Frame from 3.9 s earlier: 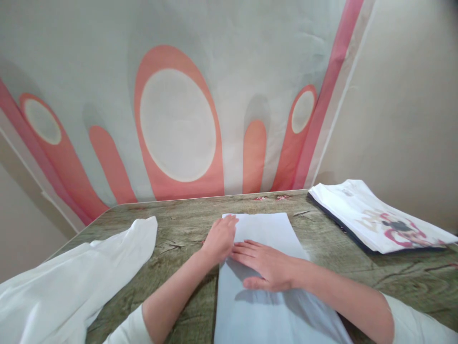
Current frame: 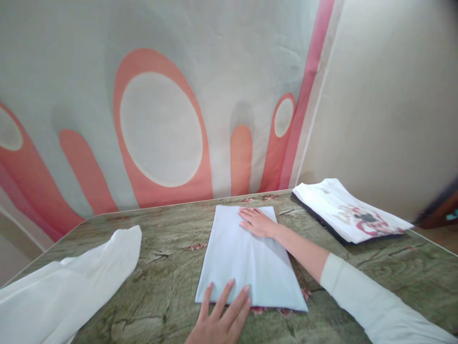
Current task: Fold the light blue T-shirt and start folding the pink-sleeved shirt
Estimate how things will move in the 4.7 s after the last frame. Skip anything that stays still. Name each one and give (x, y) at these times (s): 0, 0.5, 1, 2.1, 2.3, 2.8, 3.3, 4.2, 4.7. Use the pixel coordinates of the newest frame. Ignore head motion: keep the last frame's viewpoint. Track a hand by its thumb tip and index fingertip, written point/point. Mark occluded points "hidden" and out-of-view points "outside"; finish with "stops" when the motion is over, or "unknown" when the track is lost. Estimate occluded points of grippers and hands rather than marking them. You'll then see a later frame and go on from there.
light blue T-shirt: (248, 250) (247, 247) (248, 248) (251, 239) (247, 231) (247, 232) (246, 231) (253, 234) (258, 236)
left hand: (234, 322)/(253, 301) outside/(274, 293) outside/(300, 289) (248, 271)/(248, 248) (248, 262)/(246, 240) unknown
right hand: (242, 224)/(239, 213) (255, 252)/(246, 231) (269, 216)/(267, 204) (281, 259)/(270, 242) (286, 246)/(277, 235) (286, 314)/(267, 270) (298, 284)/(286, 263) (302, 254)/(295, 247) (281, 292)/(266, 266)

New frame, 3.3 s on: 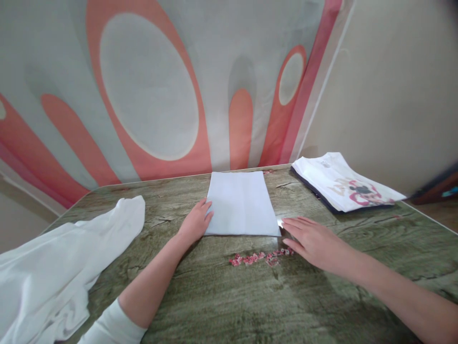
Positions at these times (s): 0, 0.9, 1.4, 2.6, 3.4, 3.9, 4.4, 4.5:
light blue T-shirt: (240, 201) (247, 203) (251, 205) (253, 203) (254, 211) (251, 212) (253, 213) (249, 213)
left hand: (213, 212)/(213, 203) (258, 269)/(251, 249) (254, 253)/(254, 229) (205, 198)/(212, 191) (235, 211)/(231, 198) (221, 202)/(219, 190) (239, 221)/(240, 204) (232, 218)/(234, 202)
right hand: (284, 243)/(275, 228) (291, 221)/(286, 215) (269, 250)/(257, 229) (267, 246)/(255, 245) (268, 266)/(249, 266) (275, 219)/(270, 212) (285, 217)/(284, 205) (282, 227)/(279, 212)

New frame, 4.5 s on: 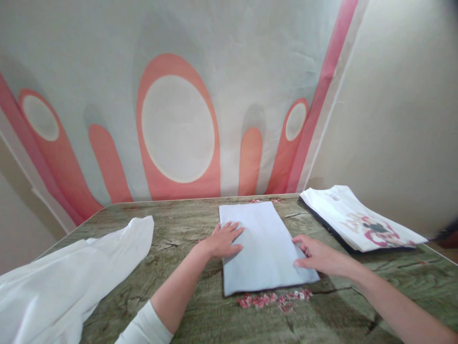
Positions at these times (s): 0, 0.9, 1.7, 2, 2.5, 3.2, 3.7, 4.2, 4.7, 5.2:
light blue T-shirt: (260, 244) (243, 244) (225, 256) (227, 255) (222, 256) (220, 246) (238, 218) (261, 267) (255, 273) (256, 277)
left hand: (243, 248)/(245, 229) (289, 309)/(291, 280) (287, 307)/(272, 256) (285, 301)/(279, 269) (279, 277)/(278, 261) (248, 225)/(250, 232) (215, 186)/(222, 188) (229, 211)/(228, 213) (221, 224)/(218, 218) (221, 228)/(221, 222)
right hand: (296, 263)/(292, 245) (291, 235)/(286, 223) (276, 261)/(271, 243) (288, 243)/(279, 236) (258, 224)/(249, 226) (262, 231)/(258, 230) (292, 196)/(285, 191) (283, 212)/(280, 209) (274, 225)/(274, 221) (272, 227)/(273, 224)

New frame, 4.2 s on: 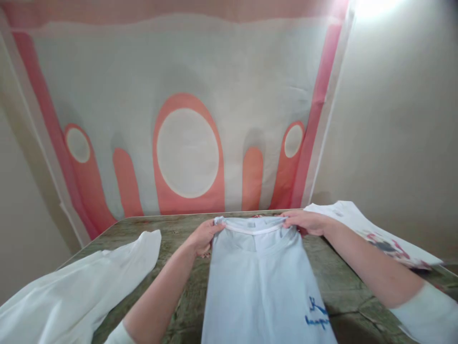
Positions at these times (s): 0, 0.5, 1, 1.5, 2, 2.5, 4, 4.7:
light blue T-shirt: (261, 282) (258, 291) (259, 294) (259, 293) (260, 297) (258, 292) (256, 274) (248, 268)
left hand: (230, 225)/(230, 227) (225, 238)/(222, 232) (224, 242)/(225, 236) (225, 241)/(227, 234) (223, 236)/(225, 233) (278, 302)/(275, 270) (268, 280)/(268, 255) unknown
right hand: (282, 227)/(280, 224) (277, 241)/(277, 236) (275, 243)/(276, 239) (276, 240)/(270, 237) (276, 237)/(271, 231) (274, 238)/(269, 232) (284, 272)/(282, 251) (280, 300)/(279, 267)

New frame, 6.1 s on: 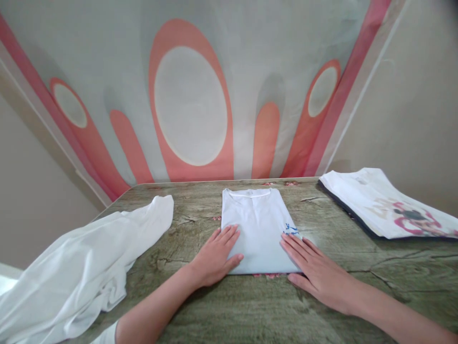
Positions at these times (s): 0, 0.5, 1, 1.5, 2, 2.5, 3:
left hand: (243, 258)/(243, 233) (250, 263)/(248, 239) (247, 231)/(248, 215) (228, 207)/(232, 198) (215, 195)/(216, 194) (219, 198)/(218, 200) (224, 196)/(225, 192)
right hand: (292, 277)/(281, 245) (298, 262)/(288, 237) (250, 263)/(243, 250) (248, 274)/(240, 246) stops

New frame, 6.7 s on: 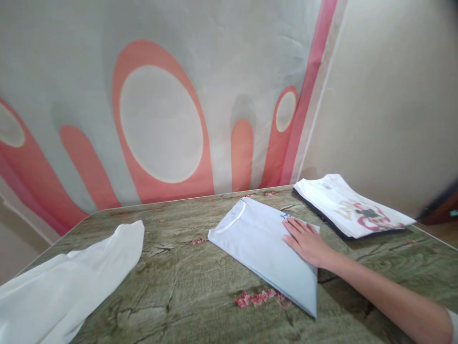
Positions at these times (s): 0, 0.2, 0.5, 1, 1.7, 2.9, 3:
light blue T-shirt: (266, 244) (260, 242) (262, 256) (260, 255) (258, 251) (353, 202) (351, 203)
right hand: (285, 239)/(284, 224) (280, 258)/(282, 237) (306, 254)/(299, 238) (306, 253)/(308, 245) (302, 244)/(300, 248) (407, 207)/(406, 208) (409, 211)/(409, 209)

